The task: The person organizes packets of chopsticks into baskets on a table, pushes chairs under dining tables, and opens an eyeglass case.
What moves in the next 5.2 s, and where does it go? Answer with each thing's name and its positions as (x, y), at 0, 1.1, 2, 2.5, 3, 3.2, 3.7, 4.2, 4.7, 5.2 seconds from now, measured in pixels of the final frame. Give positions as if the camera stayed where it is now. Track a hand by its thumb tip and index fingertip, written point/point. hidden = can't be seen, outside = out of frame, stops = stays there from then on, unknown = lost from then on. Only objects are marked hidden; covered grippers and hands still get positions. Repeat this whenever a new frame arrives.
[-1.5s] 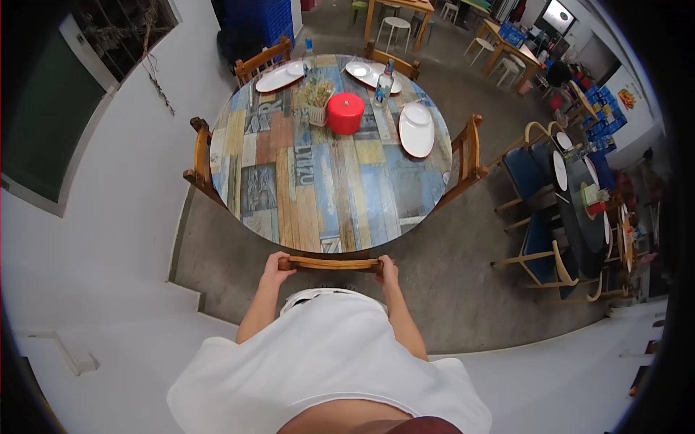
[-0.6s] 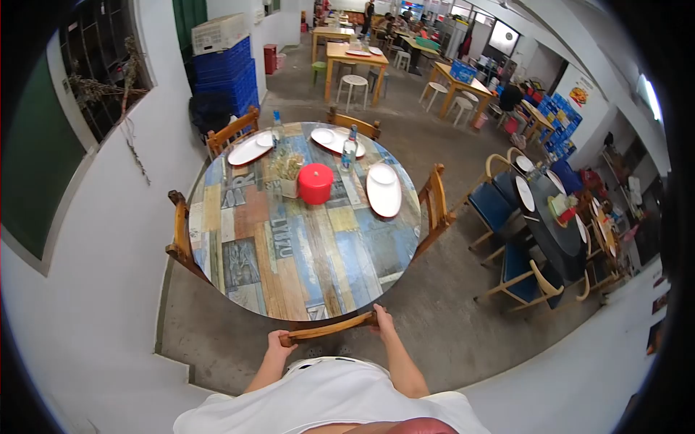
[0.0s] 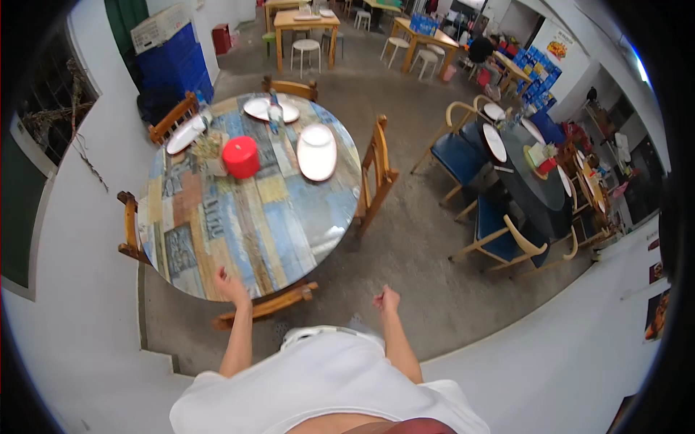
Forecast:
wooden chair: (376, 174) (376, 160) (380, 180) (377, 176) (371, 182) (367, 181) (366, 183) (364, 189) (356, 197) (356, 197)
left hand: (233, 275)/(225, 266) (374, 181)/(382, 179) (379, 190)/(377, 193) (390, 184)/(389, 186) (388, 186)/(386, 188) (386, 184)/(385, 185) (384, 187)/(381, 190) (381, 191)/(381, 196) (369, 178)/(360, 183) (373, 116)/(370, 118)
right hand: (386, 285)/(383, 292) (460, 193)/(457, 195) (387, 137)/(389, 147) (373, 128)/(377, 130) (368, 132)/(372, 133) (364, 129)/(367, 130) (366, 129)/(371, 132) (367, 124)/(373, 137) (409, 122)/(408, 129) (420, 122)/(419, 124)

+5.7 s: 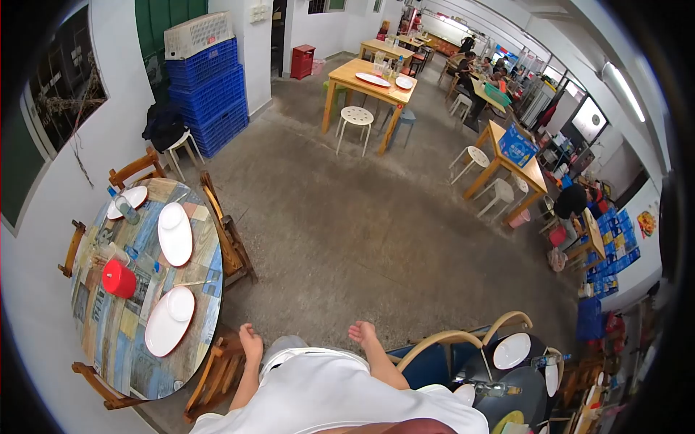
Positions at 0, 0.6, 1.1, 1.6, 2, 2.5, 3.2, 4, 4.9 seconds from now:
left hand: (252, 332)/(250, 327) (281, 306)/(279, 305) (244, 314)/(250, 317) (328, 342)/(327, 347) (352, 344)/(353, 344) (349, 427)/(342, 417) outside outside outside
right hand: (360, 323)/(358, 322) (356, 289)/(352, 290) (318, 239)/(317, 243) (274, 235)/(277, 237) (272, 294)/(274, 298) (265, 408)/(267, 409) outside outside outside

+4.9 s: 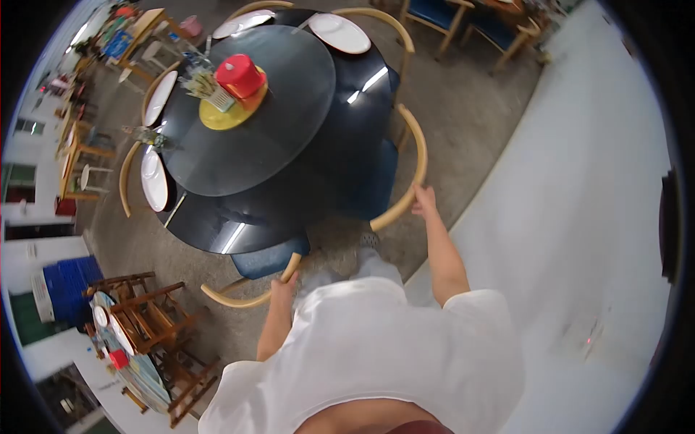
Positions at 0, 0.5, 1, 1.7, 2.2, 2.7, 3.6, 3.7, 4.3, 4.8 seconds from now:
blue-seated chair with curved wooden back: (386, 176) (390, 182) (381, 218) (406, 254) (413, 259) (408, 262) (327, 310) stops
left hand: (291, 271)/(288, 277) (278, 276)/(295, 263) (285, 264)/(295, 254) (283, 264)/(296, 258) (281, 263)/(291, 254) (280, 265)/(290, 257) (298, 297)/(300, 297) (306, 330)/(310, 329) (305, 308)/(304, 301) (303, 317)/(301, 307)
right hand: (415, 183)/(422, 189) (420, 196)/(422, 198) (446, 230)/(450, 231) (459, 285)/(465, 286) (445, 296)/(445, 299) (445, 295)/(450, 299) (398, 278)/(399, 279) (391, 275)/(391, 276) (361, 263)/(359, 257) (360, 253)/(354, 246)

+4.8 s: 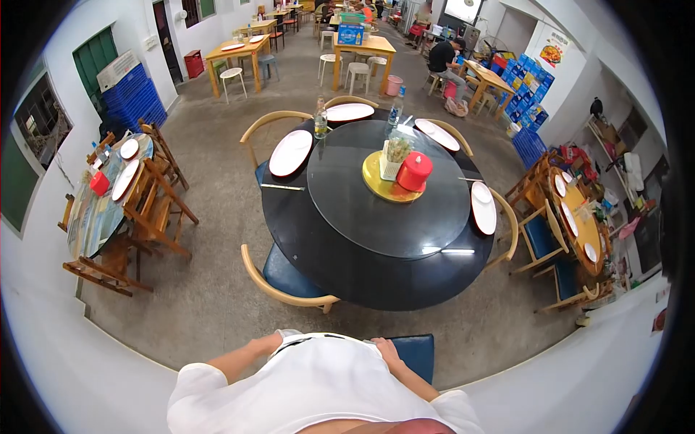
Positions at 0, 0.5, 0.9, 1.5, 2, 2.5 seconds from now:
left hand: (296, 351)/(299, 344) (275, 350)/(280, 344) (300, 270)/(312, 267) (389, 335)/(282, 217) (446, 301)/(337, 170) (461, 257)/(360, 120)
right hand: (372, 351)/(371, 344) (374, 354)/(371, 345) (350, 319)/(361, 276) unknown

